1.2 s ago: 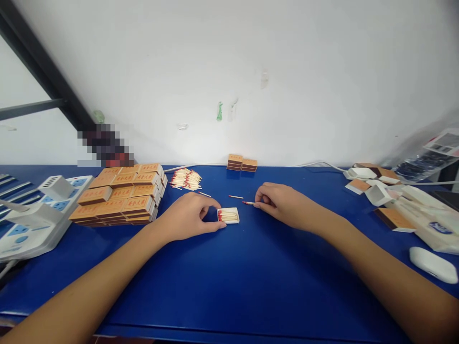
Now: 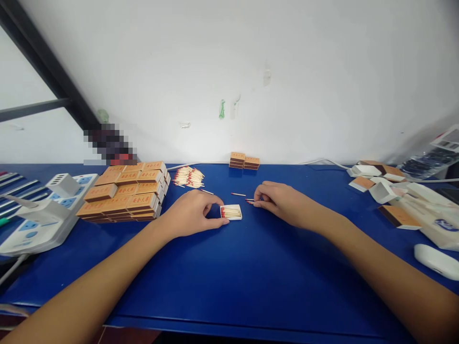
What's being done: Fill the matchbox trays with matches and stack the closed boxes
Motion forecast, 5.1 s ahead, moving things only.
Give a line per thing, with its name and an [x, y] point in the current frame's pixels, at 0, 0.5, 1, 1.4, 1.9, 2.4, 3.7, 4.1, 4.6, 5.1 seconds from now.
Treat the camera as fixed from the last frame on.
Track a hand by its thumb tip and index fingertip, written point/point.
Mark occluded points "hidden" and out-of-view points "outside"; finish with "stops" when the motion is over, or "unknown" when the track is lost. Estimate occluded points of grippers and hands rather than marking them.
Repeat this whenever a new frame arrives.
white matchbox tray: [231, 212] [234, 212] [234, 213] [234, 214] [230, 209] [244, 237] [241, 230] [239, 228] [236, 224] [226, 207]
small bunch of matches: [251, 201] [237, 206] hidden hidden hidden hidden hidden hidden hidden hidden
single match: [239, 194] [239, 194] [239, 194] [238, 195] [231, 201] hidden hidden hidden hidden hidden
single match: [207, 191] [207, 191] [207, 191] [207, 191] [207, 191] [205, 193] hidden hidden [193, 193] [224, 201]
left hand: [229, 222]/[224, 212] [231, 222]/[227, 211] [231, 222]/[226, 212] [230, 224]/[227, 213] [227, 219]/[222, 211] [239, 247]/[235, 234] [236, 243]/[228, 231] [234, 239]/[225, 229] [232, 234]/[221, 226] [224, 214]/[218, 208]
right hand: [256, 201]/[260, 205] [243, 204]/[247, 207] [255, 198]/[256, 198] [242, 196]/[244, 196] [235, 200]/[236, 203] [211, 193]/[215, 192] [192, 190]/[194, 190] [192, 193]/[197, 192] [195, 191]/[200, 191] [229, 199]/[232, 202]

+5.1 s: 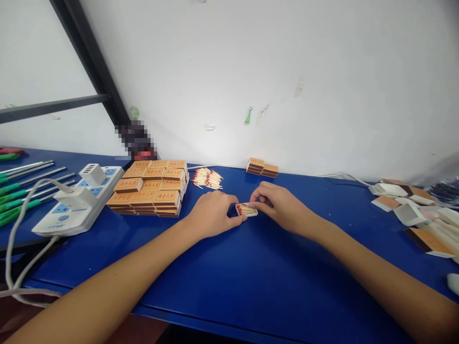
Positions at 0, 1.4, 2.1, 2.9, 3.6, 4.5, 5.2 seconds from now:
white matchbox tray: [247, 210] [247, 207] [251, 201] [252, 201] [262, 210] hidden hidden
orange matchbox sleeve: [270, 168] [271, 168] [273, 202] [275, 204] [268, 210] [252, 205] [127, 185]
left hand: [245, 217]/[237, 211] [245, 214]/[239, 207] [249, 210]/[245, 203] [250, 211]/[246, 205] [261, 224]/[257, 208] [242, 215]/[239, 200] [141, 185]/[138, 173]
right hand: [250, 203]/[252, 207] [273, 175]/[276, 168] [277, 213]/[273, 198] [278, 215]/[274, 201] [271, 223]/[266, 206] [273, 228]/[265, 201] [274, 215]/[267, 213]

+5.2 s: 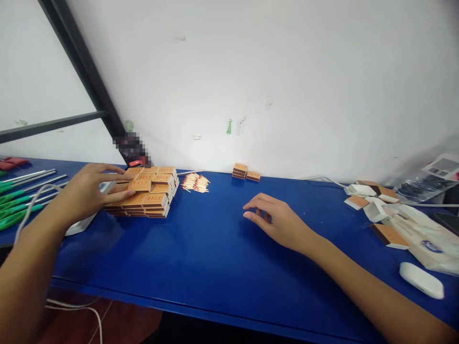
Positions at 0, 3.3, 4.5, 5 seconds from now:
left hand: [132, 189]/[131, 178] [230, 212]/[228, 214] [240, 247]/[236, 229] [238, 245]/[233, 228]

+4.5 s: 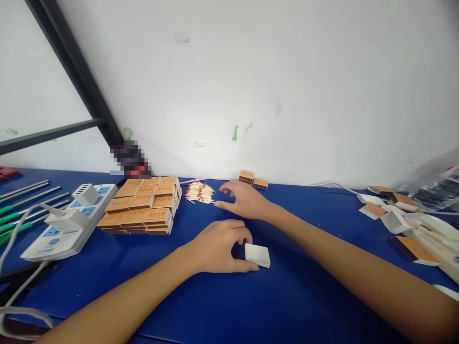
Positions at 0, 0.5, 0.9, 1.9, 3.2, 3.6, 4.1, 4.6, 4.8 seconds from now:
white matchbox tray: [257, 255] [252, 251] [253, 252] [253, 252] [247, 239] [248, 241] [253, 249] stops
pile of red-tipped matches: [199, 192] [194, 190] [194, 191] [200, 195] [236, 204] stops
left hand: [256, 271]/[249, 247] [253, 268]/[246, 246] [254, 269]/[241, 247] [253, 270]/[244, 246] [246, 252]/[239, 238] [246, 254]/[240, 239] [253, 268]/[242, 247] [246, 259]/[246, 237] [242, 253]/[244, 241]
right hand: [216, 205]/[220, 194] [180, 201]/[194, 185] [181, 196]/[190, 185] [195, 199]/[198, 195] [259, 218]/[259, 222] [263, 217]/[264, 222] [257, 227]/[256, 227] [261, 224]/[263, 227] [263, 222]/[265, 226]

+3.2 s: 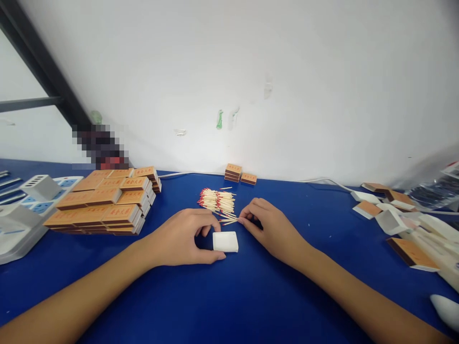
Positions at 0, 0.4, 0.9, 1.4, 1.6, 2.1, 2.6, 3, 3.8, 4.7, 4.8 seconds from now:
white matchbox tray: [225, 242] [226, 245] [231, 254] [229, 255] [229, 252] [230, 238] [230, 258] [231, 255] [228, 240] stops
pair of matches: [229, 221] [229, 221] [229, 221] [234, 228] [236, 227] [227, 237] [226, 266] [227, 265] [225, 247] hidden hidden
few red-tipped matches: hidden hidden hidden hidden hidden hidden [229, 232] [226, 227] [229, 221] [228, 236] [229, 239]
left hand: [222, 258]/[216, 241] [223, 260]/[218, 242] [229, 277]/[219, 252] [222, 266]/[225, 240] [218, 259]/[221, 245] [222, 250]/[220, 235] [221, 272]/[217, 254] [221, 268]/[216, 252] [220, 253]/[216, 237] stops
right hand: [242, 217]/[242, 222] [247, 217]/[248, 222] [239, 227]/[238, 228] [244, 224]/[246, 228] [246, 222]/[248, 227] [238, 234]/[240, 240] [238, 231]/[241, 235] [231, 226]/[231, 229] [239, 226]/[236, 228] [238, 231]/[239, 237] [237, 232]/[238, 239]

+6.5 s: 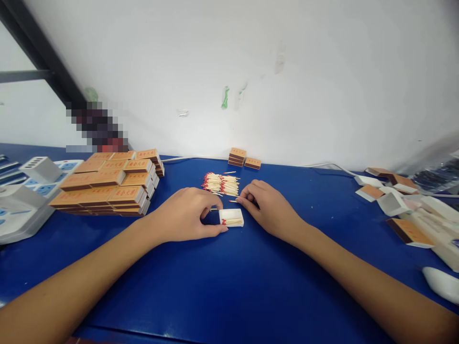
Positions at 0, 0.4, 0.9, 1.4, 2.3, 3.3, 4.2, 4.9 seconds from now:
white matchbox tray: [232, 218] [230, 219] [228, 213] [215, 183] [210, 178] [218, 227] [221, 207] [226, 212]
single match: hidden hidden hidden hidden hidden [216, 197] [238, 198] [220, 215]
left hand: [224, 228]/[218, 217] [225, 228]/[219, 217] [222, 222]/[218, 210] [212, 193]/[203, 185] [208, 185]/[197, 179] [209, 234]/[207, 223] [216, 218]/[211, 207] [217, 222]/[213, 213]
right hand: [240, 198]/[243, 203] [240, 198]/[241, 200] [246, 203]/[246, 207] [234, 198]/[235, 200] [215, 207]/[216, 212] [215, 199]/[221, 200] [242, 190]/[243, 194] [225, 215]/[226, 216]

